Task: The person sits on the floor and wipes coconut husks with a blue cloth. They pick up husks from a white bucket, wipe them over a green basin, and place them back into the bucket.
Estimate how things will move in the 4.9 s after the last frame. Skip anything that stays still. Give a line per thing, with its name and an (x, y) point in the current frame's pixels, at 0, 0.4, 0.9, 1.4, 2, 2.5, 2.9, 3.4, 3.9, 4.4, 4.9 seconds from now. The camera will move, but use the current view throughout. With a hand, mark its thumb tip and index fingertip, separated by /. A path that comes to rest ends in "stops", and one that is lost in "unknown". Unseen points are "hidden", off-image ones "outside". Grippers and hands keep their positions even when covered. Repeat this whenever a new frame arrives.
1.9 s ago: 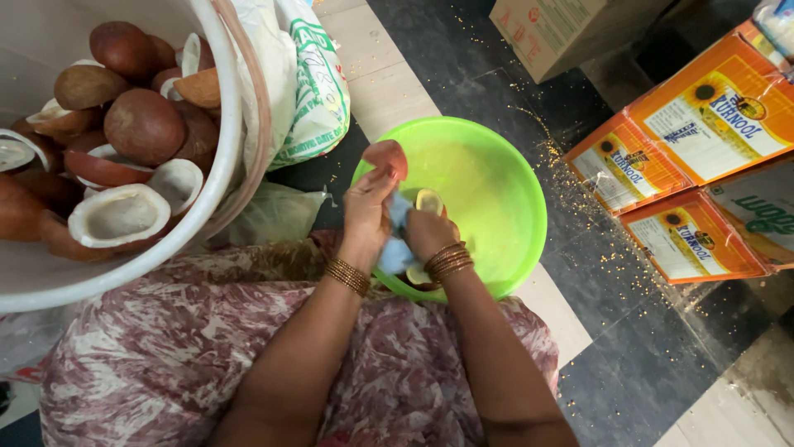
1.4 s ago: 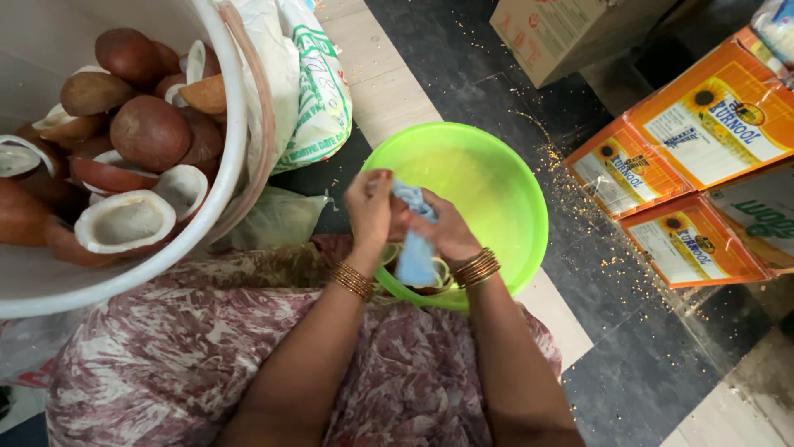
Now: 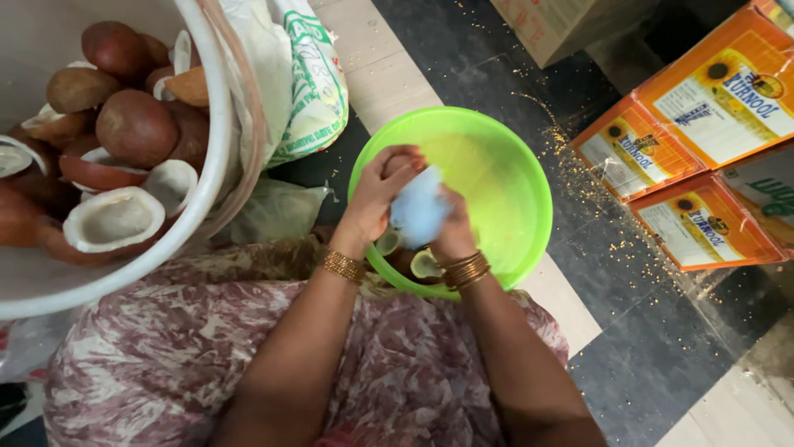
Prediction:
light blue cloth: (419, 207) (396, 230) (452, 201) (419, 277) (414, 275) (437, 231) (478, 208) (463, 248) (486, 185) (460, 198) (460, 211)
dark brown coconut half: (399, 168) (397, 171) (376, 169) (397, 187) (408, 194) (398, 212) (405, 187) (418, 227) (414, 222) (433, 235) (405, 218)
reddish-brown coconut half: hidden hidden hidden hidden hidden (437, 187) (514, 176) (463, 202) (430, 191) (442, 218) (427, 181)
left hand: (415, 168)/(416, 156) (413, 170)/(394, 154) (384, 170)/(389, 162) (400, 182)/(402, 178) (409, 188)/(412, 185) (405, 183)/(401, 184) (420, 200)/(407, 171) (433, 198)/(443, 201) (430, 196)/(434, 196) (456, 231)/(459, 224) (420, 195)/(423, 194)
right hand: (428, 195)/(422, 187) (415, 207)/(402, 197) (470, 185)/(461, 179) (404, 225)/(405, 213) (387, 230)/(383, 217) (436, 201)/(435, 170) (521, 173)/(503, 164) (458, 209)/(460, 171) (534, 171)/(530, 151) (451, 200)/(459, 177) (467, 196)/(464, 181)

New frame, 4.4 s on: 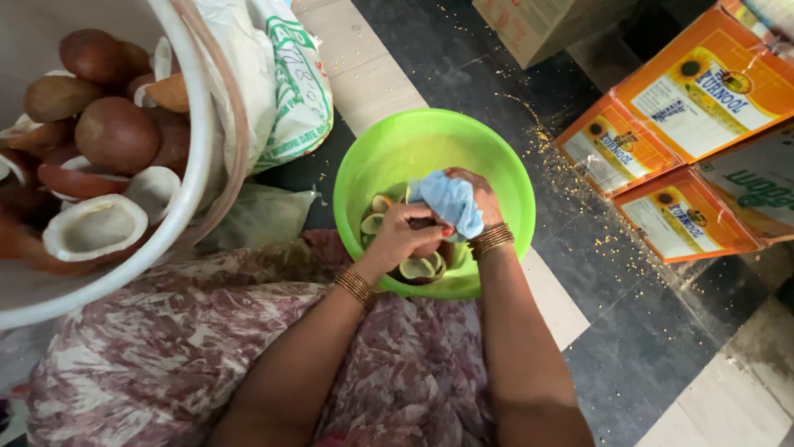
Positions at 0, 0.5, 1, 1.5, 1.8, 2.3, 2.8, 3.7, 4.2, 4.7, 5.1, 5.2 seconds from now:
light blue cloth: (448, 201) (447, 214) (443, 167) (421, 185) (448, 201) (430, 198) (428, 237) (433, 206) (415, 219) (498, 174) (454, 177) (458, 181)
dark brown coconut half: (422, 238) (393, 222) (403, 228) (377, 231) (391, 236) (386, 231) (300, 157) (66, 127) stops
reddish-brown coconut half: (429, 221) (413, 184) (429, 197) (399, 209) (419, 193) (402, 194) (254, 106) hidden hidden hidden hidden hidden
brown coconut half: hidden hidden hidden hidden hidden hidden hidden (405, 197) (402, 202) (417, 198) (442, 214) (451, 212)
left hand: (442, 234)/(445, 227) (407, 198)/(410, 197) (420, 198)/(420, 176) (404, 210)/(415, 195) (423, 218)/(424, 176) (417, 208)/(418, 188) (270, 110)/(230, 97) (421, 185)/(428, 187) (417, 180)/(424, 193) (403, 180)/(414, 189) (448, 219)/(452, 217) (454, 223)/(459, 221)
right hand: (439, 203)/(446, 180) (454, 199)/(452, 184) (427, 190)/(446, 170) (418, 228)/(413, 211) (443, 217)/(432, 202) (422, 231)/(419, 217) (448, 240)/(446, 235) (433, 218)/(429, 199) (392, 243)/(398, 226) (462, 192)/(478, 185) (473, 184)/(463, 187) (479, 178)/(466, 187)

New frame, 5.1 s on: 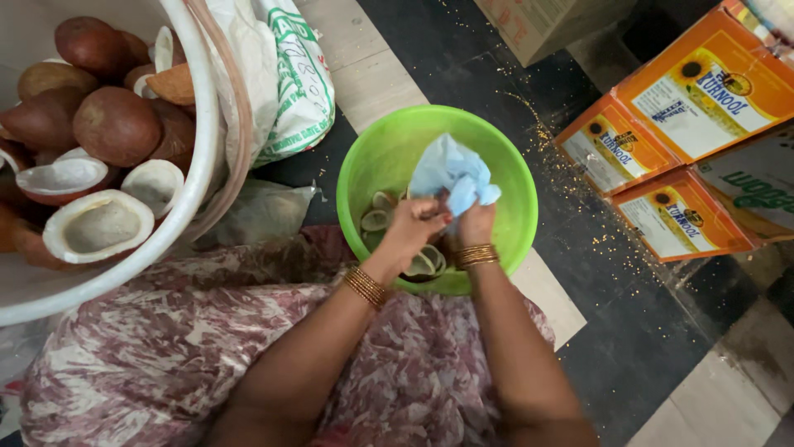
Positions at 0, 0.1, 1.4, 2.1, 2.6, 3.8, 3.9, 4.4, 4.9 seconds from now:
light blue cloth: (453, 174) (457, 177) (445, 214) (437, 246) (484, 183) (433, 171) (436, 178) (406, 191) (406, 190)
reddish coconut half with white interior: hidden hidden hidden hidden (411, 200) (417, 197) (419, 197) (376, 178) (402, 162)
left hand: (446, 216)/(451, 214) (453, 221)/(458, 218) (398, 144)/(401, 118) (424, 208)/(426, 205) (419, 195)/(407, 195) (423, 199)/(430, 190) (418, 201)/(427, 195) (381, 154)/(386, 152) (396, 154)/(414, 162)
right hand: (472, 180)/(461, 184) (478, 175)/(464, 184) (442, 220)/(451, 205) (420, 218)/(426, 209) (497, 180)/(492, 187) (446, 169)/(441, 171) (455, 184)/(454, 183) (408, 195)/(401, 188) (392, 213)/(404, 188)

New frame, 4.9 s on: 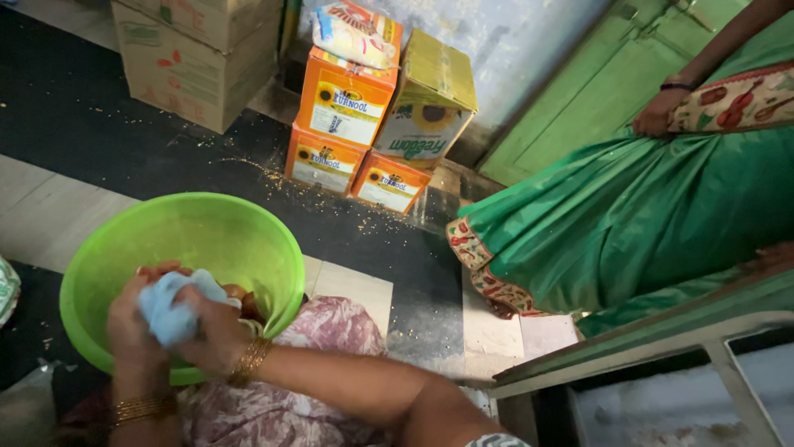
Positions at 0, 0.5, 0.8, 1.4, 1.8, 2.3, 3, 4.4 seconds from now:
light blue cloth: (177, 305) (186, 309) (220, 340) (250, 312) (253, 323) (241, 296) (213, 301) (188, 299)
reddish coconut half with white interior: (161, 279) (156, 296) (187, 303) outside outside stops
left hand: (144, 279)/(170, 274) (151, 294)/(160, 274) (197, 285)/(184, 279) outside outside (131, 313)/(112, 299) (174, 330)/(172, 315) (228, 313)/(225, 301)
right hand: (176, 336)/(174, 305) (197, 299)/(183, 293) (235, 327)/(231, 323) (261, 301)/(260, 294) (246, 334)/(239, 318) (241, 279)/(244, 270) (206, 303)/(210, 288) (231, 270)/(220, 283)

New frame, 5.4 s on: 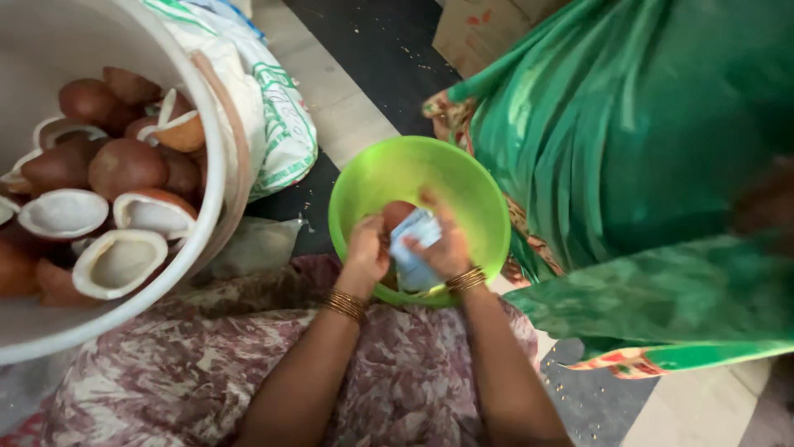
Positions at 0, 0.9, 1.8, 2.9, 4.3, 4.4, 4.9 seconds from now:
light blue cloth: (416, 246) (399, 240) (389, 243) (377, 263) (422, 237) (409, 253) (396, 245)
large red-brown coconut half: (398, 217) (380, 212) (369, 220) (380, 224) (398, 209) (390, 220) (379, 206)
left hand: (376, 210)/(385, 210) (374, 204)/(369, 195) (364, 201)/(379, 207) (379, 204)/(383, 211) (399, 212)/(406, 202) (392, 210)/(401, 203) (399, 204)/(384, 198)
right hand: (407, 238)/(430, 194) (392, 241)/(396, 209) (383, 253)/(381, 233) (374, 272)/(372, 248) (405, 257)/(398, 235) (398, 261)/(393, 242) (394, 255)/(386, 239)

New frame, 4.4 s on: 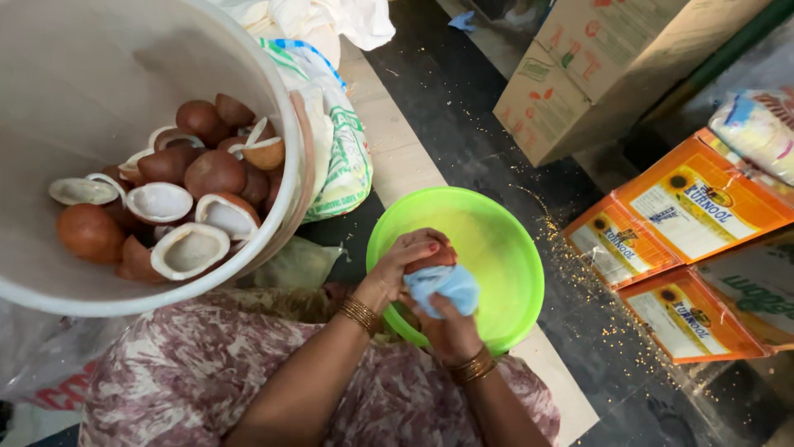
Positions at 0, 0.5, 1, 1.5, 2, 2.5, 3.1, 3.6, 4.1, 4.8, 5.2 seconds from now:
light blue cloth: (443, 289) (430, 280) (440, 275) (451, 278) (461, 261) (442, 303) (429, 334) (427, 326) (482, 258) (452, 245) (412, 241)
large red-brown coconut half: (429, 255) (420, 240) (424, 240) (442, 239) (263, 156) (122, 223) stops
small brown coconut half: hidden hidden hidden hidden hidden hidden hidden hidden (436, 260) (441, 269) (402, 259)
left hand: (438, 244)/(446, 240) (443, 241)/(429, 233) (441, 232)/(439, 230) (461, 251)/(456, 237) (302, 137)/(270, 126) (426, 262)/(425, 243) (430, 271)/(426, 261) (429, 269)/(423, 250) (436, 263)/(442, 261) (438, 274)/(442, 272) (413, 246)/(416, 240)
right hand: (431, 295)/(429, 276) (427, 288)/(422, 272) (423, 285)/(429, 264) (441, 288)/(443, 275) (454, 264)/(456, 256) (430, 278)/(439, 269) (400, 299)/(406, 291) (403, 278)/(407, 270) (498, 247)/(497, 246) (464, 235)/(455, 240) (418, 272)/(442, 232)

